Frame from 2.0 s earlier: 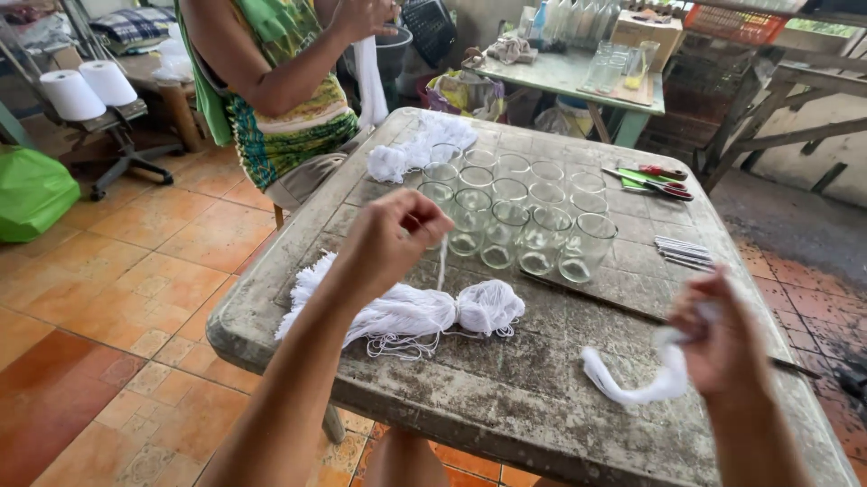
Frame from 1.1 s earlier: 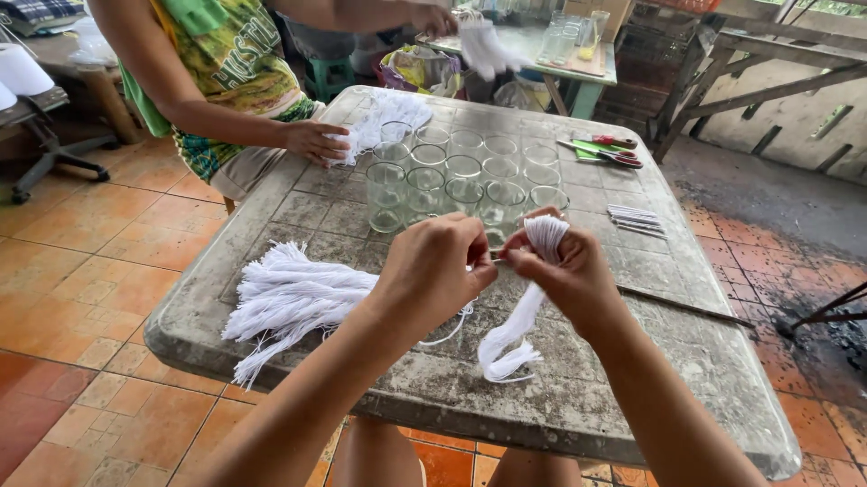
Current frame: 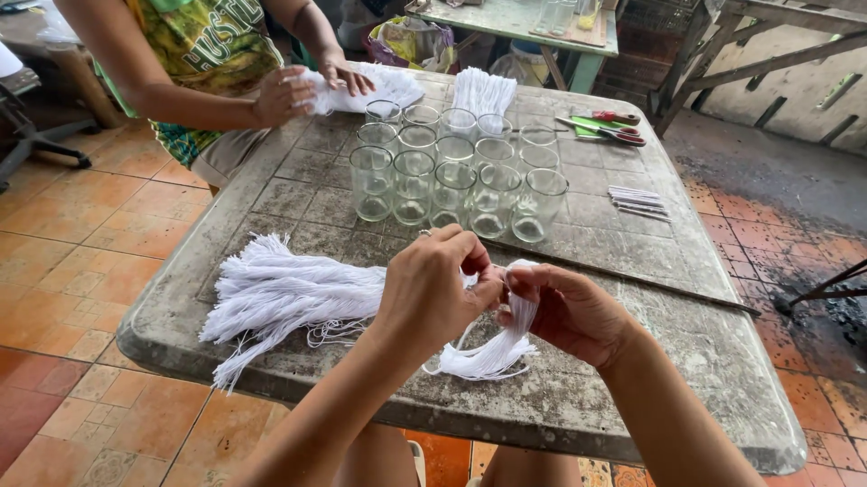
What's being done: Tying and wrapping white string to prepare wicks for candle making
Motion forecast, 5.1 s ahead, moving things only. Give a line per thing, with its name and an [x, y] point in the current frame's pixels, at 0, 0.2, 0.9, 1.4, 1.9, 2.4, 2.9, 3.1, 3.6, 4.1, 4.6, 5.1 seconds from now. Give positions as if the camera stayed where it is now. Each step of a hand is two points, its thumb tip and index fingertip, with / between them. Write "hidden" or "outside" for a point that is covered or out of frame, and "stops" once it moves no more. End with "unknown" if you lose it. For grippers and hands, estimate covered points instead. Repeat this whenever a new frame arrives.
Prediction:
small hank of white string: [519, 322] [521, 323] [526, 302] [592, 296] [627, 307] [585, 266] [531, 338] [551, 346] [555, 347] [561, 350] [530, 329] hidden
single white string: [469, 329] [501, 278] [502, 291] [502, 300] hidden hidden hidden hidden hidden hidden hidden hidden
left hand: [487, 274]/[478, 279] [487, 273]/[478, 274] [498, 311]/[505, 319] [409, 350]/[406, 344] [543, 398]/[549, 422] [445, 294]/[443, 283] [436, 285]/[441, 272] [436, 288]/[445, 281] [452, 289]/[453, 279] [433, 290]/[428, 288] [432, 291]/[437, 290] [440, 311]/[440, 315]
right hand: [519, 269]/[525, 288] [522, 270]/[519, 282] [569, 237]/[535, 223] [652, 215]/[626, 206] [698, 219]/[684, 175] [563, 248]/[565, 252] [448, 294]/[450, 287] [455, 290]/[457, 286] [454, 285]/[458, 286] [467, 281]/[468, 286] [514, 257]/[510, 261] unknown

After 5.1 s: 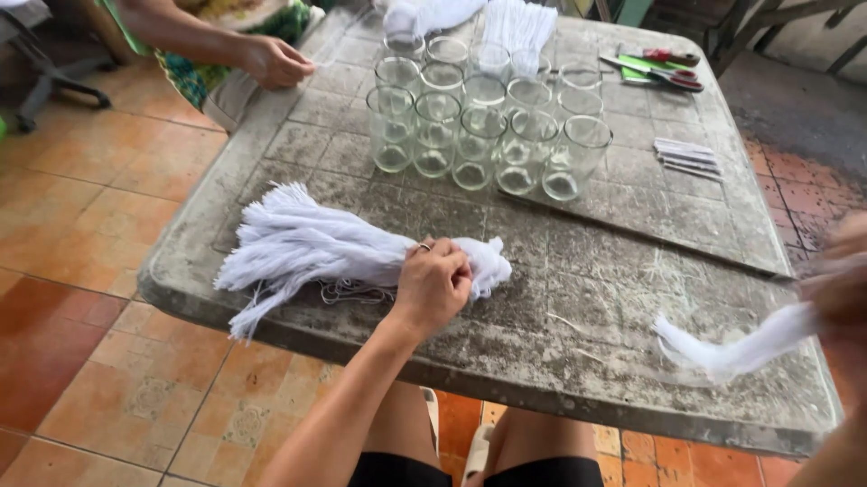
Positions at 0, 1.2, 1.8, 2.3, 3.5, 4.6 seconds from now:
small hank of white string: hidden [702, 346] [700, 346] [710, 334] [602, 302] [594, 323]
single white string: hidden [565, 314] [560, 315] [555, 283] [540, 285] [489, 306]
left hand: [463, 270]/[462, 274] [433, 345]/[414, 302] [426, 328]/[416, 322] [396, 311]/[383, 303] [561, 235]/[552, 234] [537, 295]/[543, 279]

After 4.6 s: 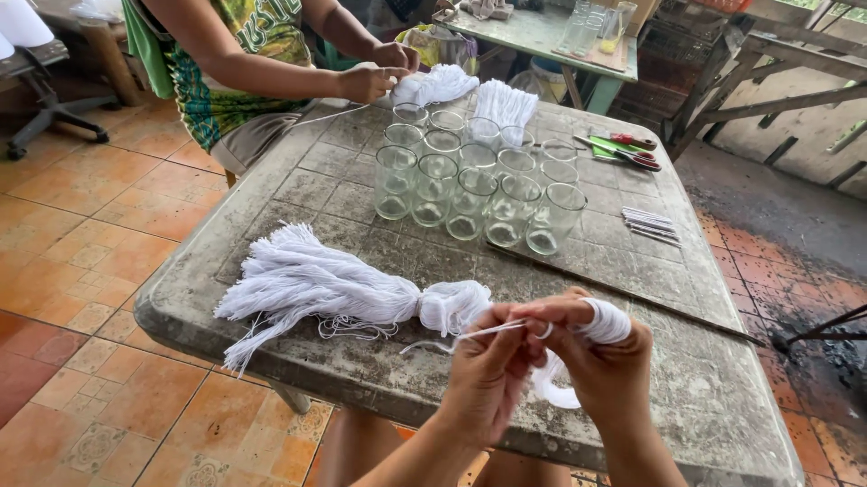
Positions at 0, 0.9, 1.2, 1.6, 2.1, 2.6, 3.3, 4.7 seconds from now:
small hank of white string: [576, 345] [553, 355] [547, 363] [546, 366] [542, 370] [541, 364] [552, 361] [524, 360]
single white string: [485, 331] [539, 301] [529, 306] [534, 307] [507, 359] [512, 317] [516, 364] [514, 319]
left hand: [526, 324]/[531, 312] [539, 331]/[531, 323] [525, 300]/[522, 300] [534, 315]/[531, 313] [512, 296]/[512, 304] [506, 297]/[501, 308] [514, 308]/[511, 315] [504, 325]/[502, 324]
right hand: [533, 324]/[530, 317] [539, 299]/[541, 300] [533, 319]/[535, 321] [540, 319]/[538, 319] [530, 321]/[527, 318] [525, 323]/[522, 324] [545, 317]/[526, 309] [529, 319]/[508, 334]

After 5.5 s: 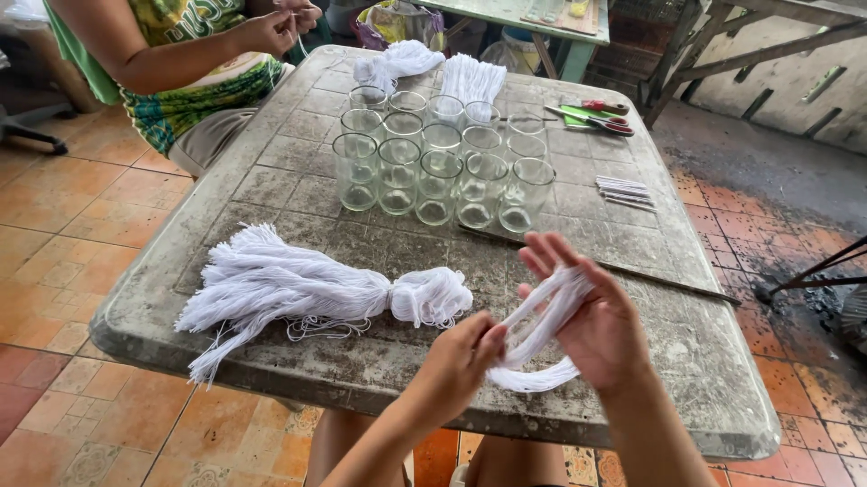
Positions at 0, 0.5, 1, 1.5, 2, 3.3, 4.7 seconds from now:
small hank of white string: [545, 322] [555, 336] [617, 330] [543, 361] [537, 357] [584, 341] [543, 390]
single white string: hidden hidden hidden hidden hidden [542, 285] [591, 355]
left hand: [502, 334]/[504, 350] [418, 359]/[401, 328] [456, 368]/[456, 374] [429, 305]/[430, 302] [434, 293]/[432, 293] [431, 308]/[452, 278] [421, 384]/[418, 382]
right hand: [580, 264]/[544, 240] [599, 278]/[565, 269] [795, 268]/[781, 257] [446, 317]/[445, 297] [439, 304]/[441, 301] [599, 285]/[612, 287] [459, 398]/[459, 396]

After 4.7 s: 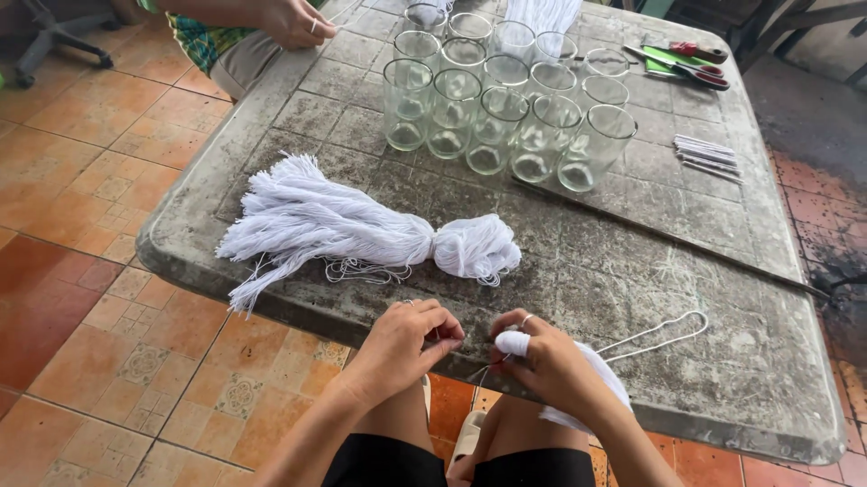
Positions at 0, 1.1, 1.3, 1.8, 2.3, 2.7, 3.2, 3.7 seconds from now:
small hank of white string: [591, 365] [555, 307] [552, 295] [551, 298] [527, 305] stops
left hand: [460, 342]/[457, 339] [480, 296]/[478, 296] [475, 305]/[477, 301] [473, 308]/[469, 303] [472, 289]/[471, 291] [484, 311]/[477, 305] [482, 300]/[477, 303] [480, 300]/[477, 302]
right hand: [497, 360]/[497, 358] [508, 293]/[514, 294] [509, 297]/[515, 297] [507, 301]/[512, 297] [486, 314]/[490, 309] [487, 312]/[488, 311] [488, 314]/[489, 314] [487, 314]/[495, 314]

